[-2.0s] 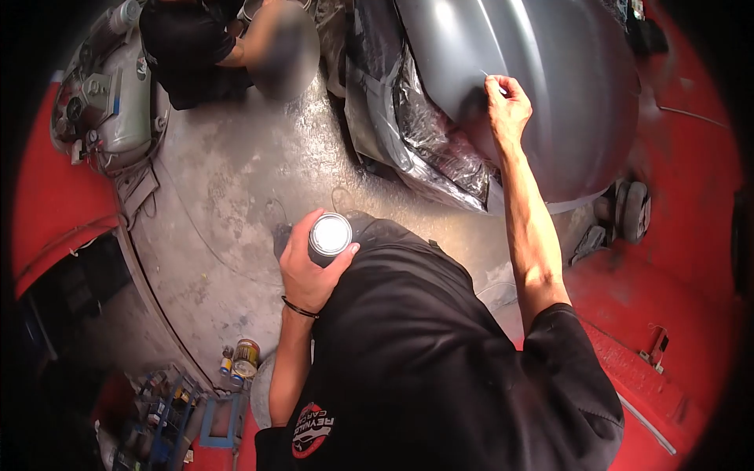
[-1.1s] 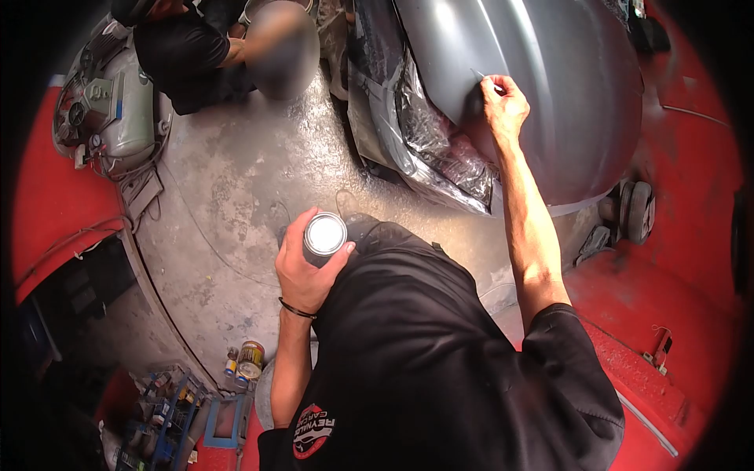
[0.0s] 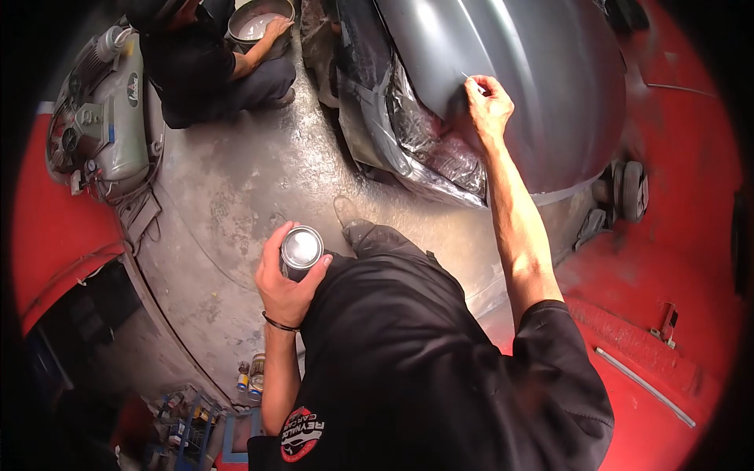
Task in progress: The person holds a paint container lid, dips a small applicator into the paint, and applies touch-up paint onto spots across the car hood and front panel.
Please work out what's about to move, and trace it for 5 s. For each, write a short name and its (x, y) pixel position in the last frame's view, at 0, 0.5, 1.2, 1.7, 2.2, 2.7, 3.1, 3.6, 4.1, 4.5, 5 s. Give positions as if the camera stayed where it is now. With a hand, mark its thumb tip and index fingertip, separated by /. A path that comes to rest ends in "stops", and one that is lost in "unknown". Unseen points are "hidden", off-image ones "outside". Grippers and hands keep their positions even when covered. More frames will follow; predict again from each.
small round metal paint can: (300, 250) (310, 242) (305, 234) (278, 240) (252, 309) (294, 390) (306, 408) (266, 409) (202, 399) (204, 394) (233, 398)
thin touch-up applicator: (472, 82) (471, 81) (475, 82) (421, 258) (373, 336) (377, 346) (364, 375) (330, 369) (300, 371) (278, 382) (290, 364)
left hand: (323, 256)/(289, 223) (331, 249)/(299, 213) (325, 241)/(294, 204) (297, 258)/(276, 204) (265, 332)/(259, 282) (308, 404)/(302, 370) (319, 418)/(311, 392) (275, 419)/(273, 397) (214, 411)/(205, 389) (212, 406)/(209, 385) (238, 412)/(242, 390)
right hand: (470, 81)/(473, 79) (470, 81)/(473, 79) (474, 81)/(477, 80) (421, 256)/(420, 262) (373, 337)/(372, 339) (378, 343)/(378, 344) (367, 371)/(367, 372) (331, 366)/(330, 366) (301, 369)/(300, 369) (280, 379)/(278, 379) (289, 365)/(288, 363)

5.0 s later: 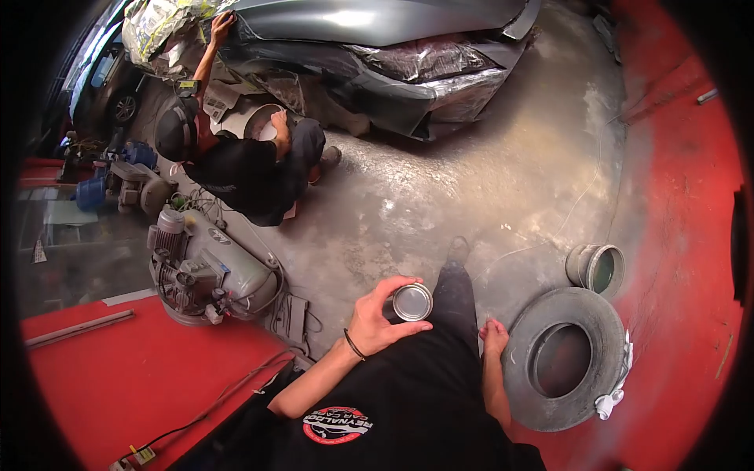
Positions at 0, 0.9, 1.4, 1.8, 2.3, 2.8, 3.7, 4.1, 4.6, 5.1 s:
small round metal paint can: (410, 303) (362, 327) (361, 320) (406, 267) (444, 226) (466, 217) (471, 211) (461, 215) stops
thin touch-up applicator: (489, 319) (452, 323) (448, 320) (460, 302) (477, 261) (488, 249) hidden hidden hidden hidden
left hand: (427, 326)/(413, 279) (379, 340)/(357, 308) (378, 328)/(357, 302) (418, 276)/(404, 251) (454, 234)/(438, 218) (467, 224)/(463, 208) (469, 220)/(471, 204) (459, 225)/(462, 209) (457, 224)/(460, 209) (462, 221)/(466, 206)
right hand: (489, 320)/(487, 319) (451, 324)/(450, 324) (449, 322)/(447, 321) (461, 304)/(460, 303) (476, 260)/(477, 259) (489, 251)/(490, 252) (492, 240)/(492, 243) (485, 243)/(485, 246) (483, 250)/(481, 253) (485, 253)/(484, 255)

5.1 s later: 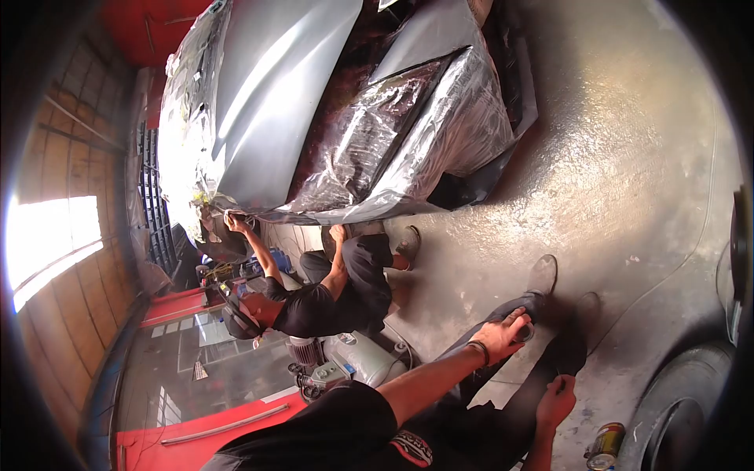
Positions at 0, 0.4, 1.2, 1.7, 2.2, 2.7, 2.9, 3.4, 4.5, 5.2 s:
small round metal paint can: (522, 332) (527, 335) (538, 383) hidden hidden hidden hidden hidden hidden hidden
left hand: (520, 346)/(526, 320) (525, 350)/(530, 323) (508, 417)/(547, 360) unknown
right hand: (561, 378)/(560, 379) (560, 387)/(561, 387) (595, 375)/(588, 364) unknown

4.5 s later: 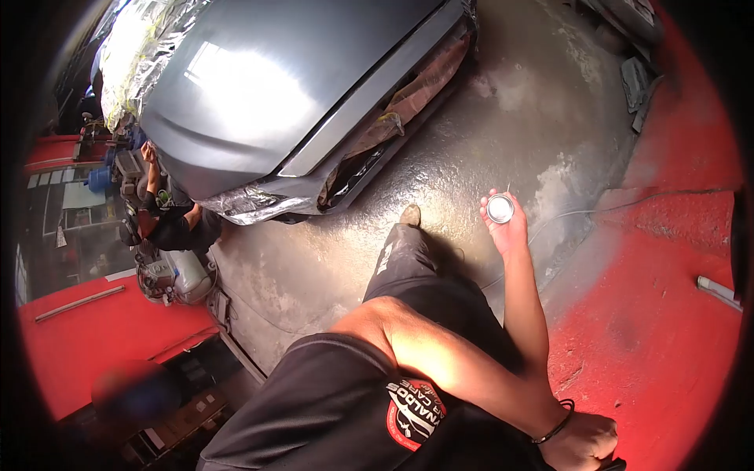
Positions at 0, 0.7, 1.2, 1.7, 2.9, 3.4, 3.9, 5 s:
small round metal paint can: (500, 210) (531, 142) (532, 109) (543, 89) (563, 71) (567, 58) (553, 14) outside
thin touch-up applicator: (509, 190) hidden hidden (546, 78) (564, 60) (567, 49) (551, 7) outside
left hand: (597, 470)/(582, 463) (718, 301)/(697, 334) (717, 160)/(715, 196) unknown
right hand: (508, 193)/(502, 192) (538, 132)/(530, 128) (538, 102)/(530, 97) (547, 82)/(540, 78) (566, 63)/(560, 61) (568, 51)/(562, 49) (555, 9)/(548, 6) outside

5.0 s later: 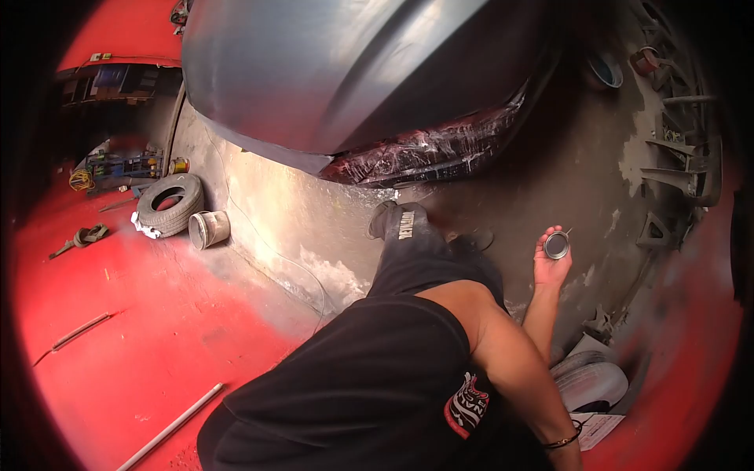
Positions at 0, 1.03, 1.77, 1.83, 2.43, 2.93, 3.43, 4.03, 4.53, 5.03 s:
small round metal paint can: (556, 246) (604, 219) (561, 256) (557, 255) (461, 221) (441, 221) (420, 222) (410, 213) (397, 200) (371, 171)
thin touch-up applicator: (569, 232) (611, 204) (553, 199) (546, 199) (469, 197) (454, 195) (439, 194) (424, 183) (424, 175) (407, 167)
left hand: outside (652, 453)/(656, 453) (457, 378)/(471, 379) (446, 316)/(443, 318) (496, 285)/(511, 256) (419, 196)/(411, 183) (399, 245)/(409, 194) (393, 229)/(403, 190) (382, 218)/(383, 176) (379, 193)/(367, 152)
right hand: (567, 237)/(561, 228) (609, 208)/(602, 202) (567, 241)/(560, 238) (564, 241)/(558, 236) (466, 204)/(458, 197) (462, 206)/(450, 199) (443, 205)/(431, 199) (431, 195)/(415, 186) (428, 184)/(421, 182) (407, 172)/(411, 176)

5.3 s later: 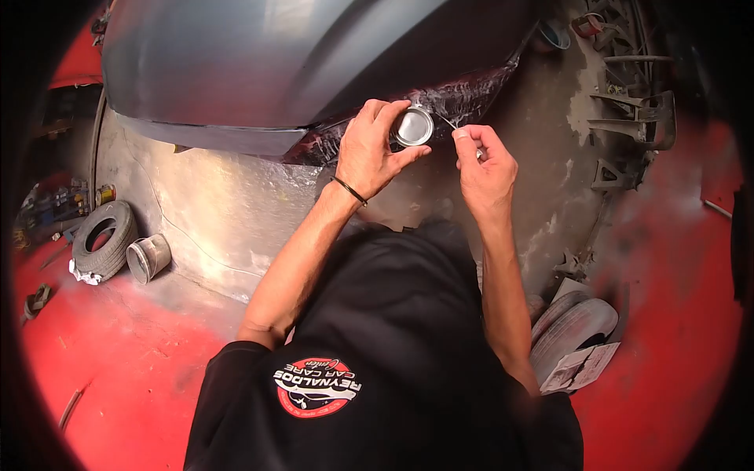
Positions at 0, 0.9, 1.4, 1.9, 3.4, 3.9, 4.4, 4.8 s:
small round metal paint can: (412, 127) (425, 114) (417, 113) (416, 90) (378, 128) (377, 127) (363, 138) (361, 140)
thin touch-up applicator: (456, 128) (458, 125) (454, 109) (453, 86) (428, 28) stops
left hand: (423, 151)/(407, 103) (433, 133)/(418, 90) (430, 131)/(408, 90) (432, 108)/(404, 67) (397, 142)/(366, 109) (396, 140)/(364, 107) (382, 154)/(353, 117) (379, 157)/(348, 119)
right hand: (460, 132)/(458, 136) (457, 123)/(461, 125) (458, 112)/(462, 115) (458, 87)/(457, 92) (428, 28)/(428, 33) stops

